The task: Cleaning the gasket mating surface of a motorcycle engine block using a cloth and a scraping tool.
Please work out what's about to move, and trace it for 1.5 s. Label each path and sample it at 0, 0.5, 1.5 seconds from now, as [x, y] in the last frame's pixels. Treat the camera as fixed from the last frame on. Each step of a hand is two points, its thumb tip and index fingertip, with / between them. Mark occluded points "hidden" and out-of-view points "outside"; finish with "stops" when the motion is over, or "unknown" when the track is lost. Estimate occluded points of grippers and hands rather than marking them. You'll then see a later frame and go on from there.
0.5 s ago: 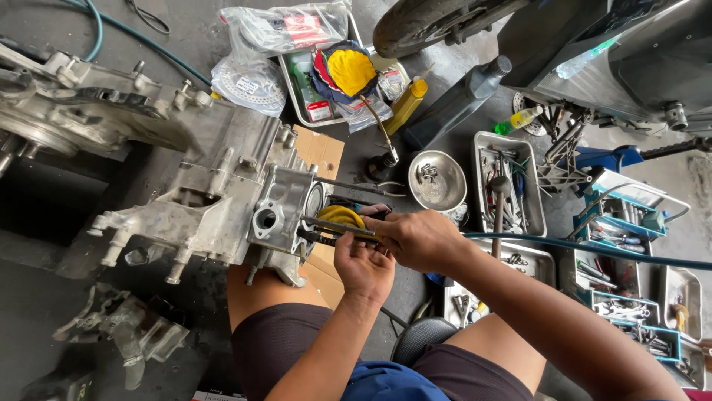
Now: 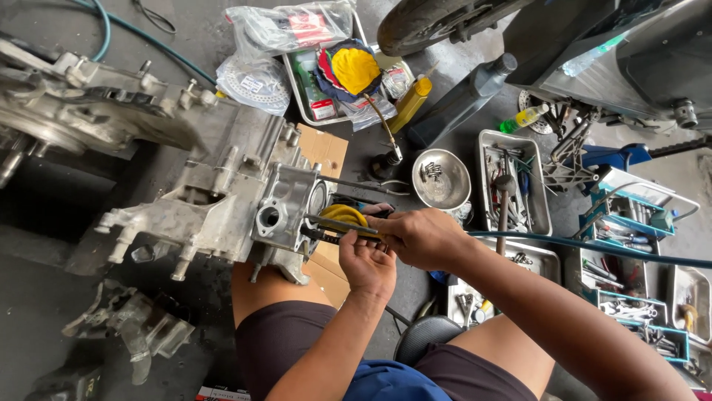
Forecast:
yellow cloth: [344, 216] [400, 236] [451, 298]
left hand: [352, 227]/[363, 227] [405, 241]/[410, 241] [457, 254]/[452, 262]
right hand: [387, 239]/[365, 224] [424, 265]/[410, 239] [452, 316]/[437, 311]

